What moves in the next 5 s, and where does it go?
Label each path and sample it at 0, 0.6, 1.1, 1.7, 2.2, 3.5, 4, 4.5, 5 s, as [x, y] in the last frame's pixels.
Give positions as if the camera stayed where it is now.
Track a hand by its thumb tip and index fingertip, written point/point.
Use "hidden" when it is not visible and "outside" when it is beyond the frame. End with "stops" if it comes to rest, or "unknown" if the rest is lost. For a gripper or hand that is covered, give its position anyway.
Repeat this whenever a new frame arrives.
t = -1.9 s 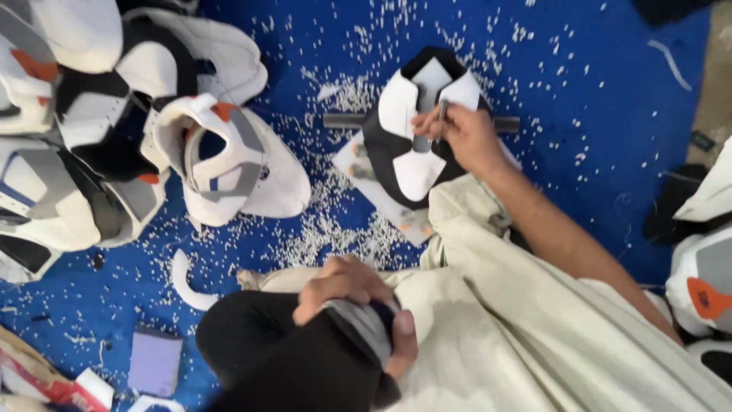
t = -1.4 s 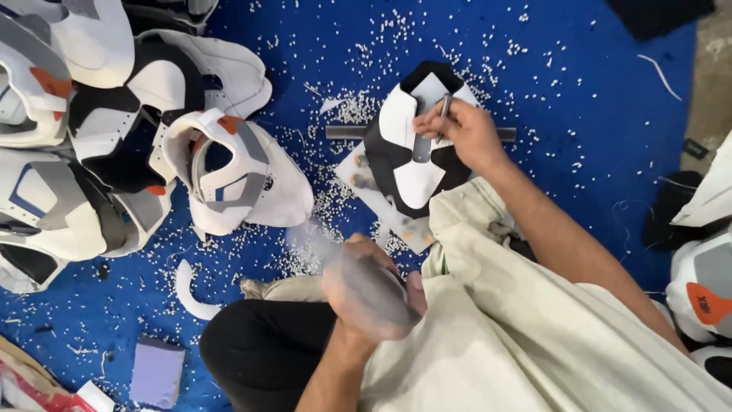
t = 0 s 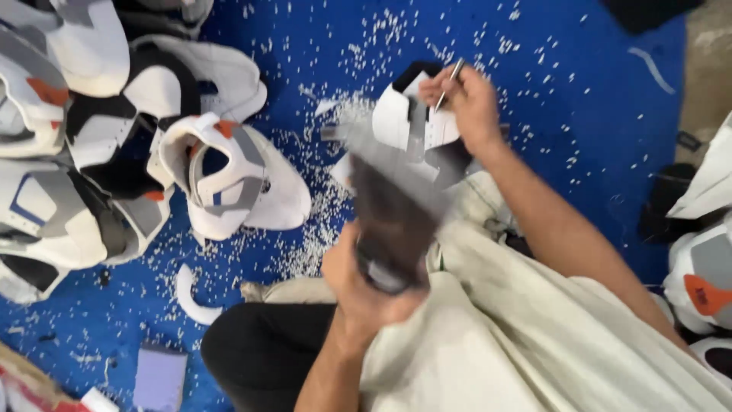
flat metal striking bar with wrapped handle: [395, 212] [307, 231] [326, 299] [339, 226] [354, 209] [254, 302] [342, 266] [409, 243] [409, 243]
metal hole punch: [450, 85] [399, 145] [395, 160] [387, 159] hidden [407, 93] [491, 82] outside [634, 124]
black and white shoe upper: [416, 128] [416, 128] [416, 128] [416, 128] [416, 128] [416, 128] [416, 128] [460, 120] hidden
white and grey shoe upper with blue stripes: hidden hidden hidden hidden hidden hidden hidden outside [568, 113]
left hand: [417, 256]/[384, 234] [367, 274]/[342, 266] [375, 280]/[357, 273] [377, 263]/[353, 248] [381, 256]/[355, 243] [372, 269]/[337, 263] [347, 311]/[312, 293] [398, 125]/[376, 110] [446, 207]/[462, 185]
right hand: [442, 83]/[438, 89] [400, 136]/[394, 136] [395, 162]/[382, 156] [397, 154]/[385, 150] [400, 147]/[386, 139] [400, 89]/[398, 95] [490, 71]/[475, 79] [726, 136]/outside [603, 125]/[618, 103]

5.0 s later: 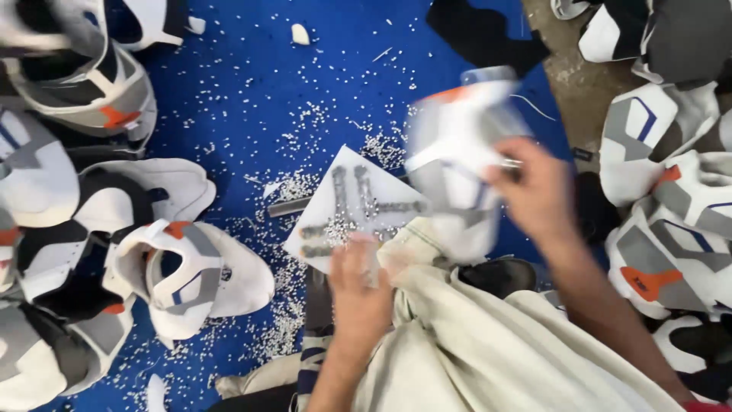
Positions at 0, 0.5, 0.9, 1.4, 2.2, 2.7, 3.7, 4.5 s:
flat metal striking bar with wrapped handle: [317, 315] [317, 315] [317, 315] [317, 315] [317, 315] [317, 315] [317, 315] [292, 340]
metal hole punch: [510, 166] hidden hidden hidden hidden [415, 197] hidden [361, 216]
white and grey shoe upper with blue stripes: [460, 166] [321, 261] [326, 253] [335, 262] [301, 282] [301, 283] [339, 219] [330, 227]
dark grey shoe upper with white lining: [684, 44] [684, 44] [623, 63] [461, 190] [408, 105] [398, 109] stops
left hand: [377, 269]/[383, 249] [283, 274]/[279, 262] [285, 266]/[285, 261] [301, 288]/[291, 265] [300, 291]/[294, 272] [305, 284]/[293, 262] [335, 274]/[355, 250] [339, 371]/[294, 333]
right hand: [488, 171]/[494, 152] [538, 105]/[537, 91] [601, 100]/[639, 87] [471, 237]/[474, 220] [427, 162]/[426, 148] [406, 213]/[377, 171] [403, 232]/[369, 214] [355, 220]/[353, 220]

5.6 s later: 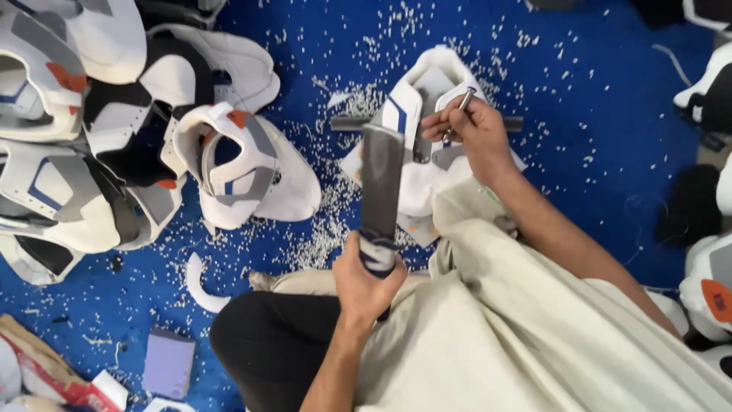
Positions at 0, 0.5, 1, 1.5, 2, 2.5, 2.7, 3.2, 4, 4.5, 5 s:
flat metal striking bar with wrapped handle: [380, 197] [329, 355] [363, 308] [381, 253] [365, 264] [253, 340] [411, 163] [318, 238] [272, 366] [322, 252] [347, 248]
metal hole punch: [459, 114] [433, 137] [440, 129] [435, 120] [443, 101] [451, 76] [437, 91] [407, 126] [414, 116] [415, 101] [414, 101]
left hand: [401, 259]/[379, 246] [406, 282]/[380, 269] [406, 256]/[375, 244] [399, 238]/[379, 228] [395, 242]/[376, 237] [402, 273]/[361, 250] [406, 234]/[382, 218] [378, 297]/[345, 284] [387, 302]/[347, 288] [385, 263]/[353, 252] [385, 248]/[357, 231]
right hand: [446, 118]/[440, 126] [429, 147]/[415, 142] [433, 132]/[424, 131] [432, 124]/[420, 121] [436, 103]/[428, 99] [441, 82]/[438, 88] [430, 107]/[421, 100] [399, 134]/[393, 134] [406, 119]/[403, 122] [409, 106]/[405, 110] [408, 97]/[404, 101]

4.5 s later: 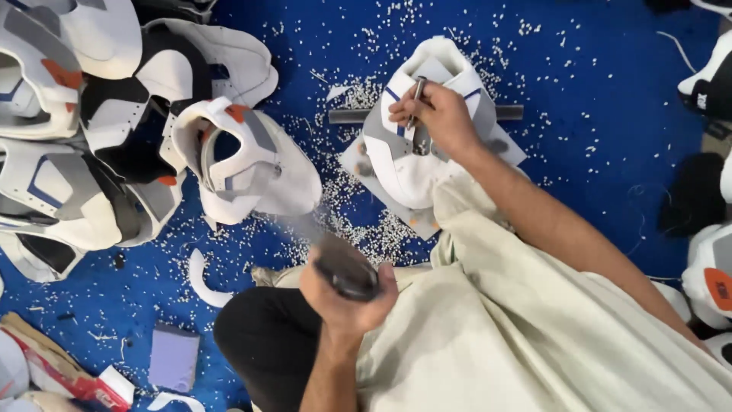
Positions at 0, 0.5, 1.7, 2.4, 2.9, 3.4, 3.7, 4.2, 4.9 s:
flat metal striking bar with wrapped handle: [326, 252] [351, 247] [307, 366] [348, 261] stops
metal hole punch: [415, 101] [414, 100] [411, 79] [504, 99] outside [479, 198] hidden hidden hidden
black and white shoe upper: outside outside outside outside outside [401, 176] [478, 94] [441, 126] [430, 135]
left hand: [388, 261]/[357, 252] [389, 247]/[360, 230] [379, 260]/[355, 250] [386, 145]/[353, 128] [326, 177]/[326, 173] [362, 177]/[360, 176] [418, 109]/[415, 85] [408, 197]/[427, 170] [430, 217]/[426, 183]
right hand: [409, 105]/[406, 109] [408, 96]/[404, 101] [404, 83]/[403, 85] [494, 99]/[491, 88] outside [459, 204]/[460, 184] [484, 103]/[491, 70] [477, 198]/[451, 165] [496, 122]/[481, 110]

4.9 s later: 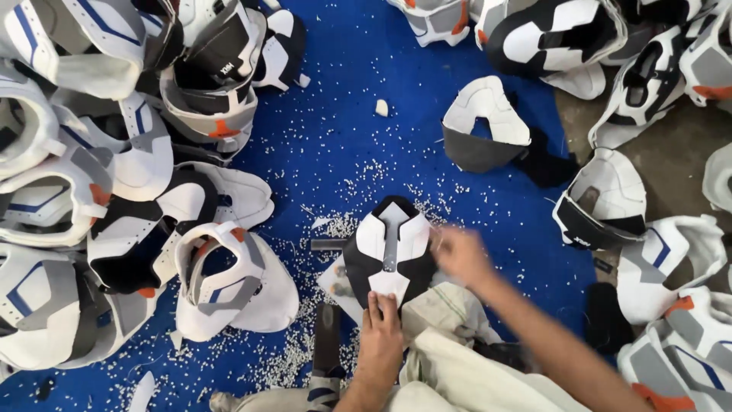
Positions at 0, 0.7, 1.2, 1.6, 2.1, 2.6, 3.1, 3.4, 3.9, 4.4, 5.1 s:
flat metal striking bar with wrapped handle: [327, 353] [327, 353] [327, 353] [327, 353] [325, 349] [324, 358] outside [365, 296] outside [347, 383] [369, 287]
metal hole punch: hidden hidden [419, 295] [435, 297] [422, 250] [396, 250] [393, 267] [407, 241] [395, 249] [399, 242] [415, 223]
dark grey shoe upper with white lining: [484, 126] [342, 303] [318, 73] hidden hidden hidden hidden hidden hidden hidden hidden
left hand: [390, 328]/[386, 296] [307, 290]/[311, 300] [262, 185]/[231, 164] [341, 331]/[329, 305] [349, 406]/[303, 363] [345, 405]/[319, 375] [365, 390]/[344, 369] [376, 357]/[356, 341] [378, 357]/[358, 349] [372, 348]/[350, 339] [381, 346]/[358, 334]
right hand: [438, 248]/[427, 238] [404, 331]/[385, 328] [407, 300]/[400, 300] [424, 300]/[416, 297] [417, 249]/[413, 247] [391, 253]/[390, 253] [387, 268]/[378, 259] [399, 246]/[395, 247] [391, 252]/[386, 251] [392, 247]/[389, 247] [405, 225]/[399, 227]

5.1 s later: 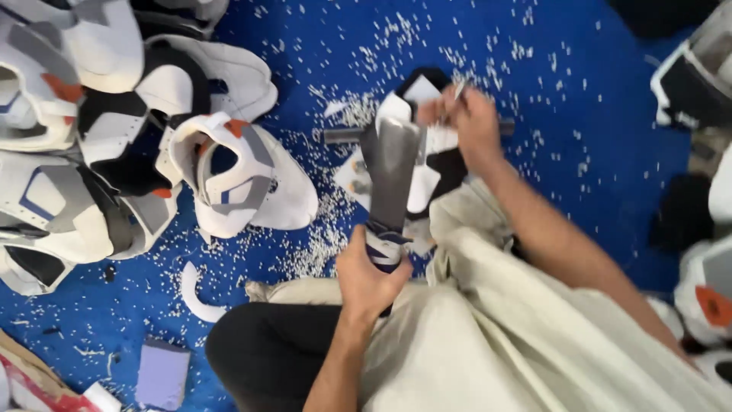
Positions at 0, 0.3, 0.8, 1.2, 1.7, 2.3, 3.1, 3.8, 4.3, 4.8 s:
flat metal striking bar with wrapped handle: [392, 185] [400, 210] [379, 242] [353, 201] [332, 335] [375, 198] [361, 223] [356, 182] [365, 205] [345, 255]
metal hole punch: [455, 98] [435, 123] [439, 108] [420, 115] [390, 148] [394, 137] [399, 123] [418, 78] [438, 76] hidden
left hand: [407, 251]/[380, 238] [407, 246]/[378, 224] [399, 242]/[377, 234] [380, 268]/[357, 257] [380, 281]/[359, 268] [380, 255]/[360, 242] [382, 232]/[357, 224] [382, 244]/[355, 235] [376, 268]/[352, 251] [366, 177]/[338, 167]
right hand: [441, 102]/[434, 105] [432, 122]/[422, 122] [434, 107]/[427, 108] [420, 109]/[413, 112] [392, 152]/[383, 150] [398, 143]/[389, 140] [398, 121]/[392, 119] [406, 84]/[400, 85] [432, 74]/[426, 81] [668, 90]/[663, 82]

